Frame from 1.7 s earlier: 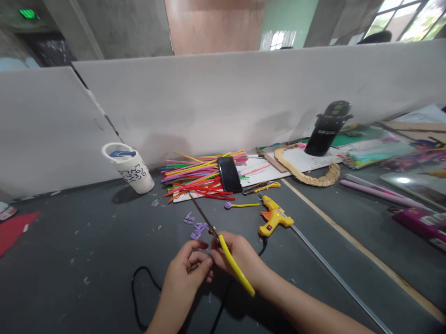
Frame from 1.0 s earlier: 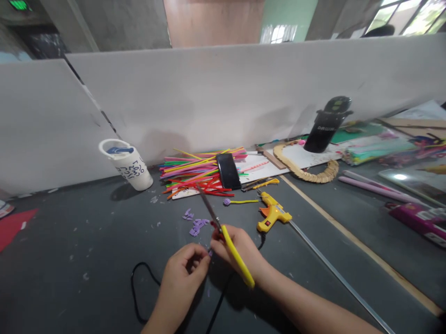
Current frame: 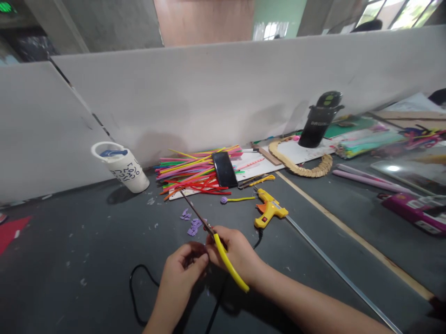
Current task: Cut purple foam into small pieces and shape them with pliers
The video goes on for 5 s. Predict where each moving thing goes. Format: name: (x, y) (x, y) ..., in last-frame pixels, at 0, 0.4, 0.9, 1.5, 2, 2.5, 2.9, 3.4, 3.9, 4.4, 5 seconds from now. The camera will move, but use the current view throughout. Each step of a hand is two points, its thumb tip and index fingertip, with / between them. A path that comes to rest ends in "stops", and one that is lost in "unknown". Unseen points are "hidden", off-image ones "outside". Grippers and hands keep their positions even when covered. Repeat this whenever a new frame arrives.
scissors with yellow and red handles: (215, 237) (217, 237) (207, 256) (206, 260) (206, 259) (206, 260) (206, 256) (205, 258) (204, 260) (204, 261) (206, 256)
small purple foam piece: (207, 252) (201, 248) (173, 245) (174, 246) (172, 246) (173, 246) (173, 243) (172, 245) (172, 245) (171, 246) (177, 242)
left hand: (210, 254)/(209, 253) (204, 250)/(203, 250) (178, 251)/(175, 250) (177, 252)/(171, 249) (176, 251)/(173, 249) (176, 250)/(175, 248) (176, 247)/(175, 246) (176, 252)/(171, 248) (177, 250)/(174, 252) (174, 250)/(175, 247) (181, 247)/(181, 245)
right hand: (210, 250)/(211, 251) (206, 252)/(212, 252) (191, 285)/(206, 258) (189, 287)/(206, 258) (190, 285)/(206, 259) (192, 283)/(209, 263) (192, 283)/(207, 260) (190, 282)/(208, 256) (188, 283)/(206, 259) (191, 279)/(211, 264) (192, 277)/(207, 258)

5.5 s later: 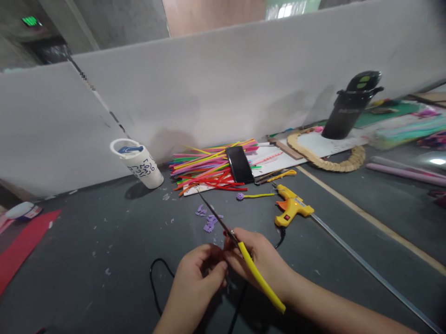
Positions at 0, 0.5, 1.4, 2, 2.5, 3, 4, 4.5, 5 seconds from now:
scissors with yellow and red handles: (238, 243) (246, 235) (243, 237) (238, 239) (228, 252) (228, 254) stops
small purple foam piece: (209, 245) (223, 253) (230, 257) (212, 246) (195, 242) (193, 242) (195, 242) (197, 239) (194, 242)
left hand: (226, 262)/(230, 264) (226, 255)/(226, 260) (233, 262)/(231, 264) (220, 249)/(216, 251) (201, 245)/(198, 243) stops
right hand: (226, 255)/(229, 257) (229, 251)/(227, 252) (234, 254)/(235, 257) (221, 264)/(230, 251) (214, 281)/(228, 251) (215, 280)/(229, 252) (213, 282)/(231, 261) stops

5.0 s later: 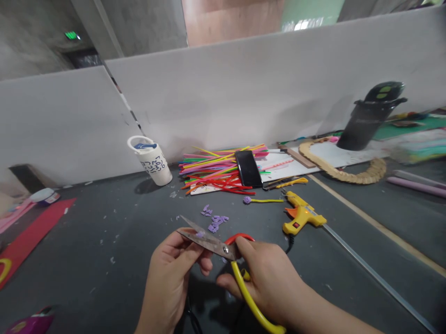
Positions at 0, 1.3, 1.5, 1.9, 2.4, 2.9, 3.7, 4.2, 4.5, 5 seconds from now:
scissors with yellow and red handles: (231, 256) (230, 256) (230, 257) (230, 258) (229, 259) (231, 256) (254, 238) (253, 231) (245, 235) (236, 245)
small purple foam piece: (200, 234) (200, 235) (200, 234) (201, 237) (201, 235) (202, 232) (233, 265) (225, 249) (233, 256) (205, 236)
left hand: (207, 240)/(203, 238) (207, 243)/(203, 242) (208, 244)/(203, 243) (209, 246)/(202, 246) (210, 246)/(203, 243) (211, 243)/(208, 244) (236, 267)/(236, 276) (227, 250)/(225, 264) (232, 261)/(235, 264) (210, 239)/(208, 241)
right hand: (215, 281)/(234, 261) (214, 287)/(235, 265) (214, 284)/(235, 264) (213, 284)/(235, 262) (212, 283)/(233, 265) (215, 281)/(231, 268) (235, 258)/(237, 263) (238, 247)/(243, 254) (238, 253)/(240, 257) (219, 274)/(233, 248)

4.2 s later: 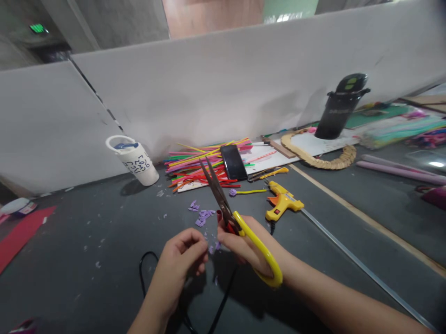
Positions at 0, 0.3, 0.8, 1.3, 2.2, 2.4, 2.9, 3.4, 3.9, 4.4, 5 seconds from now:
scissors with yellow and red handles: (233, 221) (227, 225) (218, 235) (214, 245) (214, 245) (214, 245) (215, 244) (215, 246) (215, 250) (218, 248) (215, 250)
small purple foam piece: (207, 240) (216, 246) (186, 229) (179, 230) stops
left hand: (210, 241)/(207, 254) (215, 251)/(218, 254) (191, 232)/(190, 234) (184, 234)/(181, 234) (182, 233)/(182, 234) (181, 233)/(181, 232) (182, 232)/(182, 230) (186, 236)/(181, 233) (185, 237)/(182, 237) (185, 236)/(183, 238) (186, 241)/(183, 233)
right hand: (219, 237)/(223, 243) (221, 242)/(221, 246) (202, 264)/(216, 239) (199, 266)/(218, 244) (202, 265)/(222, 248) (201, 260)/(223, 250) (200, 269)/(217, 245) (199, 276)/(217, 250) (196, 278)/(216, 255) (199, 268)/(219, 260) (195, 282)/(217, 257)

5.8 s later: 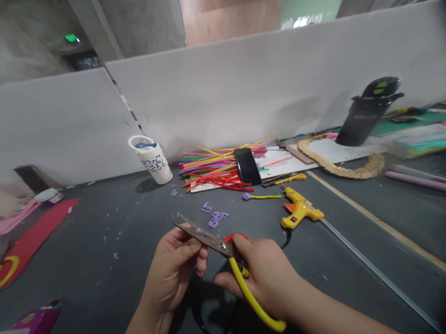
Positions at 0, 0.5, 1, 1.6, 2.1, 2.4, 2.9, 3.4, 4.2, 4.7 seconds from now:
scissors with yellow and red handles: (229, 253) (236, 244) (249, 235) (243, 231) (231, 242) (229, 246) (229, 247) (228, 249) (229, 247) (229, 246)
small purple foam piece: (199, 231) (200, 237) (231, 257) (230, 248) (200, 229) (200, 226) stops
left hand: (206, 239)/(201, 235) (207, 238)/(207, 238) (234, 260)/(230, 262) (233, 254)/(231, 258) (206, 231)/(204, 233) (204, 232)/(202, 231) (206, 232)/(206, 232) stops
right hand: (211, 281)/(234, 263) (221, 261)/(233, 258) (234, 251)/(235, 254) (235, 246)/(236, 250) (215, 268)/(229, 245) (214, 273)/(232, 250) (213, 270)/(232, 252) (212, 270)/(231, 254) (214, 272)/(231, 250) (214, 269)/(234, 251)

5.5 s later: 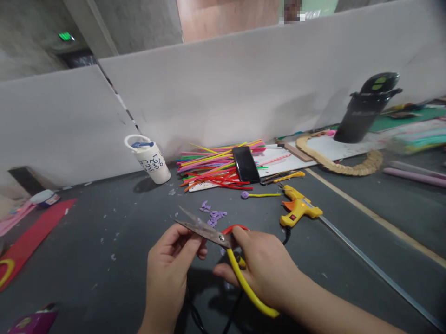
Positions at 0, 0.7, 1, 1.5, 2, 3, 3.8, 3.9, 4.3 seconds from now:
left hand: (199, 234)/(200, 234) (200, 233)/(203, 235) (200, 235)/(201, 233) (205, 233)/(204, 232) (211, 235)/(210, 233) (206, 236)/(203, 237) (202, 240)/(197, 244) (203, 240)/(197, 244) (205, 241)/(200, 240)
right hand: (213, 268)/(231, 247) (212, 268)/(233, 252) (216, 256)/(236, 253) (211, 274)/(229, 251) (211, 276)/(229, 257) (212, 272)/(232, 248) (218, 256)/(235, 239) (218, 256)/(236, 240) (218, 255)/(236, 245)

